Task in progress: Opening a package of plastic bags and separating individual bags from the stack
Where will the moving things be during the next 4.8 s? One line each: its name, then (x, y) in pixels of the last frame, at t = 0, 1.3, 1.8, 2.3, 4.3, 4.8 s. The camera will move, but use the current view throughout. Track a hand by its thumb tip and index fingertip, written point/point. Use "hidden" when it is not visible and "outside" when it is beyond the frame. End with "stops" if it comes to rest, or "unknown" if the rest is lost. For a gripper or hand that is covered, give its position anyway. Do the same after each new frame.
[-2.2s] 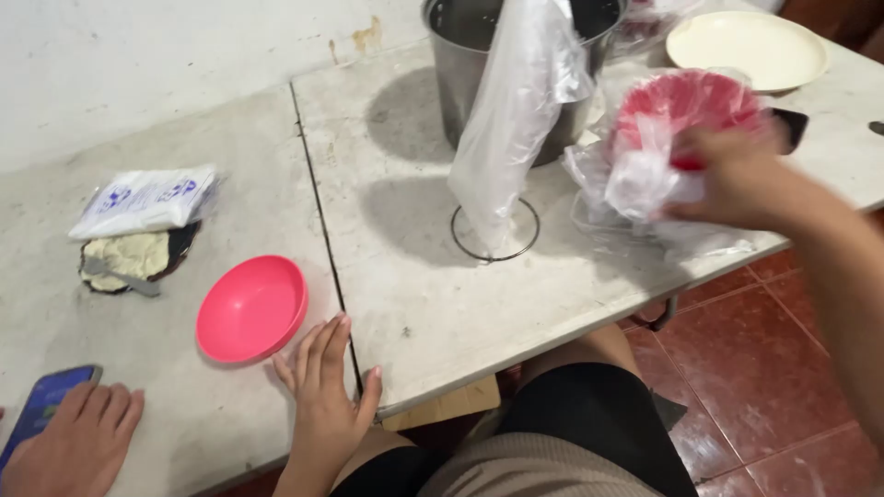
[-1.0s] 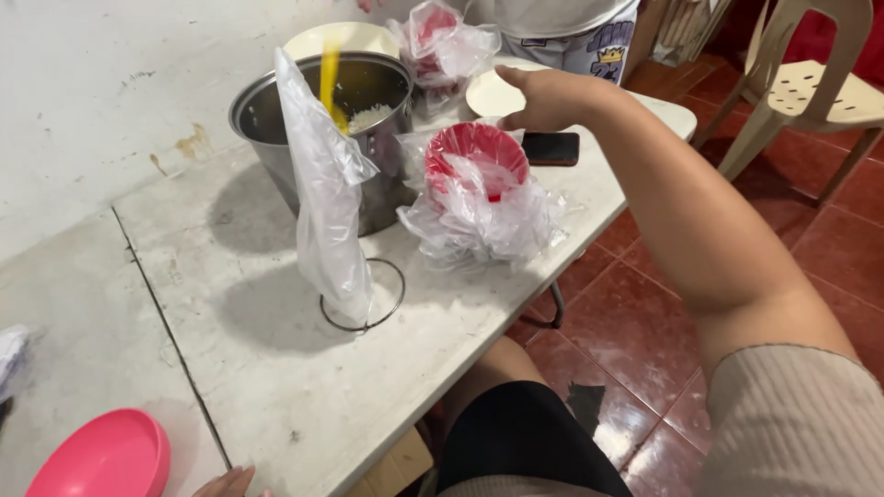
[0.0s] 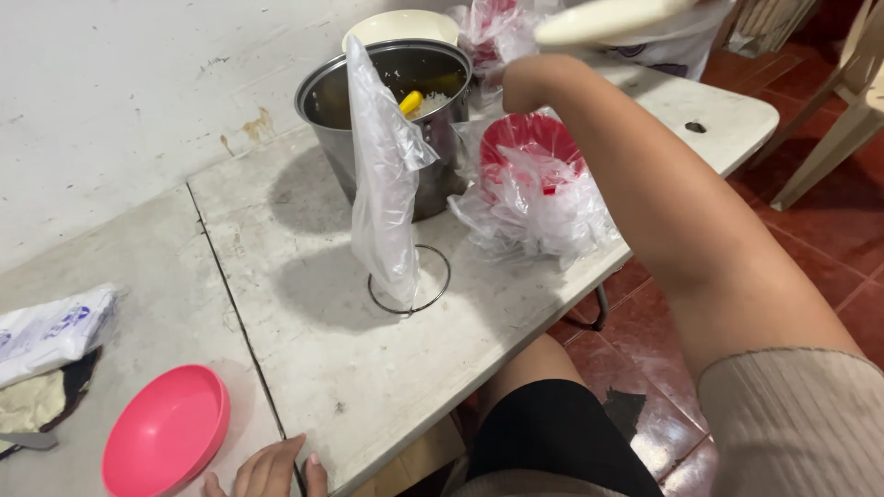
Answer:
red bowl wrapped in crumpled clear plastic: (532, 179) (499, 122) (543, 116) (543, 116) hidden hidden
pack of plastic bags with blue logo: (50, 335) (50, 335) (50, 335) (50, 335) (50, 335) outside
right hand: (532, 100)/(483, 85) (510, 186)/(512, 97) unknown

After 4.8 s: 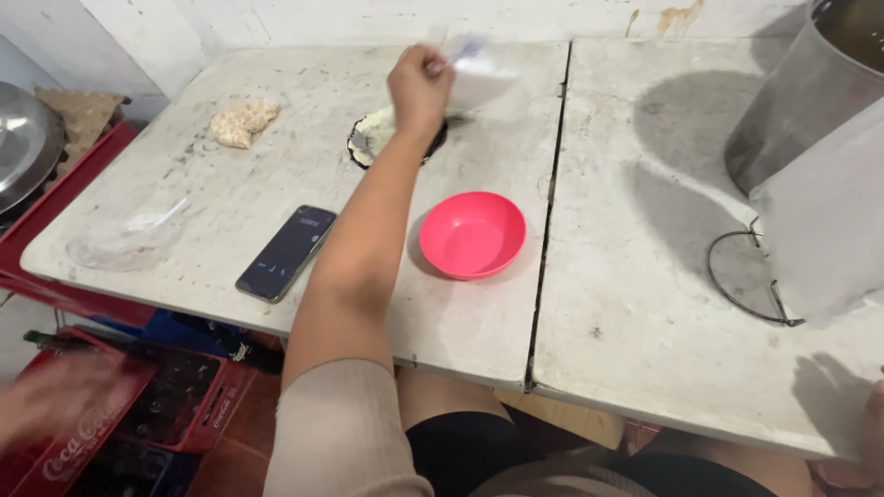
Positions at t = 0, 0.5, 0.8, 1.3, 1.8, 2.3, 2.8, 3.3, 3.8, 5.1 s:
pack of plastic bags with blue logo: (470, 72) (655, 309) (658, 304) (656, 299) (655, 299) (654, 292) (654, 291) (655, 289) (654, 297) (666, 313)
left hand: (446, 73)/(445, 66) (591, 393)/(608, 332) (603, 387)/(603, 388) (622, 382)/(641, 373) (594, 367)/(620, 360) (611, 386)/(632, 348) (626, 388)/(645, 373) (612, 358)/(618, 356) (618, 372)/(635, 353) (644, 353)/(644, 349)

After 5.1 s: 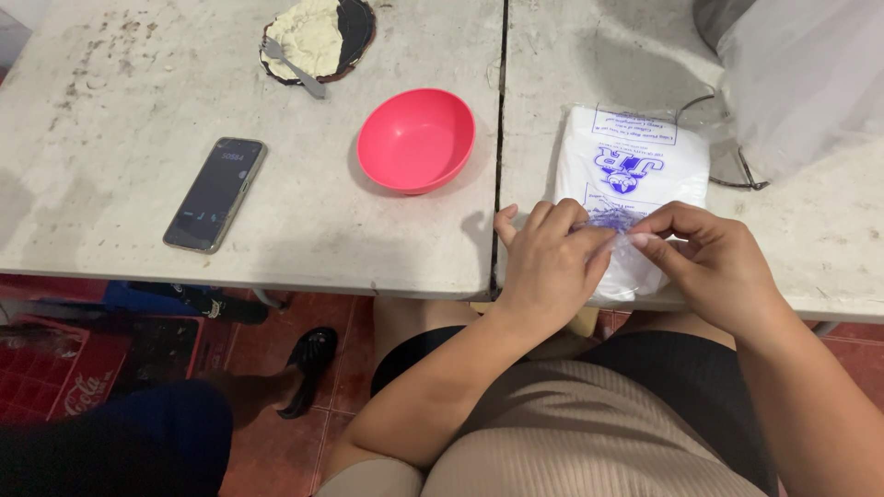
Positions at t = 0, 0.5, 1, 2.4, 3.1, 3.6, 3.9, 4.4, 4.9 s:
clear plastic bag: (631, 265) (708, 266) (685, 364) (749, 294) (717, 330) (664, 377) (710, 371) (709, 338) (692, 349)
left hand: (611, 243)/(610, 238) (586, 233)/(598, 229) (714, 381)/(709, 283) (581, 365)/(590, 339) (608, 317)/(593, 323) (642, 347)/(634, 322) (673, 330)/(654, 330) (675, 270)/(616, 291) (654, 238)/(624, 265)
right hand: (635, 238)/(634, 239) (769, 305)/(831, 266) (675, 326)/(658, 288) unknown

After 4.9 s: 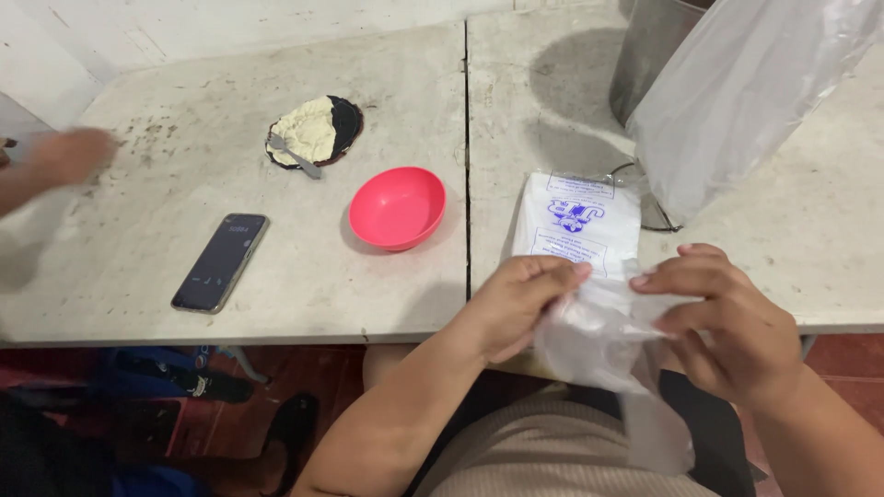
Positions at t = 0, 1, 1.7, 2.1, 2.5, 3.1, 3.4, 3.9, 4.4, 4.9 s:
pack of plastic bags with blue logo: (579, 235) (579, 235) (579, 235) (580, 257) (577, 231) (574, 233) (575, 231) (577, 233) (581, 245) (576, 233)
clear plastic bag: (615, 345) outside (741, 68) (721, 114) stops
clear plastic bag: hidden hidden hidden hidden hidden hidden hidden hidden (596, 301) (698, 291)
left hand: (585, 268)/(567, 293) outside (639, 143)/(646, 131) (566, 299)/(559, 235) (540, 288)/(547, 281) (537, 302)/(571, 265) (554, 293)/(568, 276) (554, 290)/(560, 280) (564, 281)/(569, 269) (552, 279)/(570, 268)
right hand: (669, 323)/(667, 324) outside (733, 155)/(723, 145) (782, 257)/(795, 252) (592, 332)/(563, 295) (582, 282)/(594, 292) (576, 294)/(596, 302) (582, 290)/(588, 292) (603, 285)/(606, 297) (835, 265)/(852, 248)

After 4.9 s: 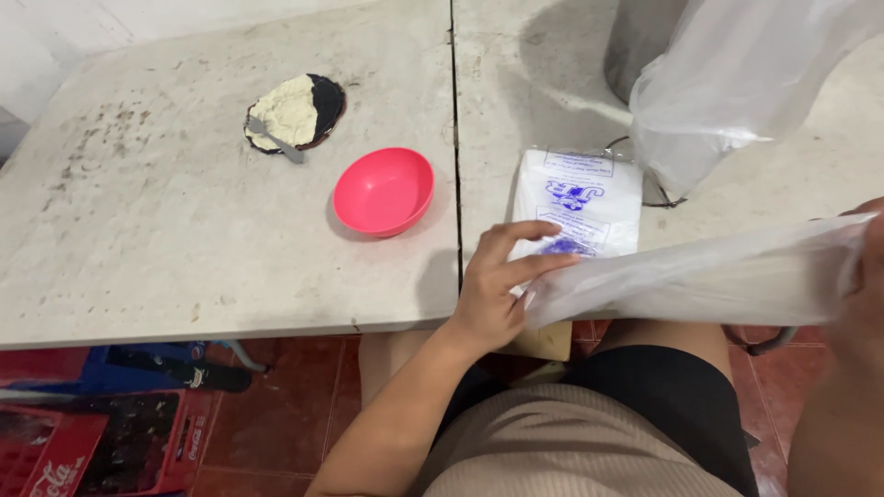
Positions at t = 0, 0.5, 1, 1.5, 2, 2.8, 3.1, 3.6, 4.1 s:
clear plastic bag: (704, 273) (690, 303) (659, 323) (645, 326) (652, 355) (696, 348) (650, 331) (671, 361) (661, 347)
left hand: (552, 267)/(571, 255) (532, 244)/(552, 242) (458, 224)/(476, 217) (456, 231)/(463, 229) (502, 276)/(532, 269) (634, 292)/(631, 298) (637, 266)/(633, 230) (646, 279)/(664, 266) (663, 279)/(651, 250)
right hand: (845, 242)/(864, 223) (799, 243)/(798, 241) (797, 254)/(799, 250) (809, 236)/(808, 216) (793, 281)/(763, 242) (711, 285)/(693, 297) (682, 304)/(683, 301) (693, 309)/(670, 260) (676, 268)/(677, 265)

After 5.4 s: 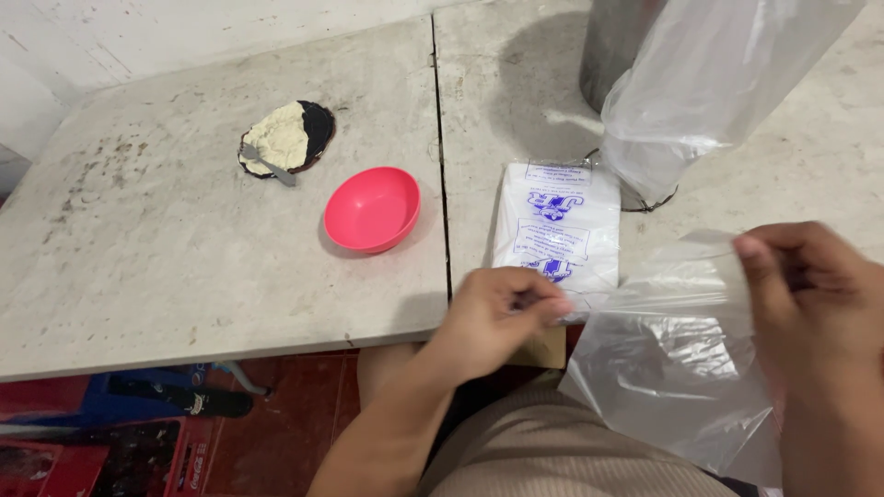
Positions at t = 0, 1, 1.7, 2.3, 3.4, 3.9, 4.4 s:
clear plastic bag: (677, 362) (699, 360) (641, 374) (620, 379) (649, 344) (828, 380) (826, 397)
left hand: (573, 310)/(566, 312) (539, 347)/(540, 335) (643, 314)/(590, 351) (635, 328)/(603, 341) (585, 300)/(545, 313) (625, 353)/(629, 334) (683, 293)/(672, 287)
right hand: (736, 242)/(743, 247) (768, 238)/(773, 248) (670, 298)/(671, 292) (661, 302)/(708, 280) (759, 335)/(741, 343) outside (796, 276)/(810, 293)

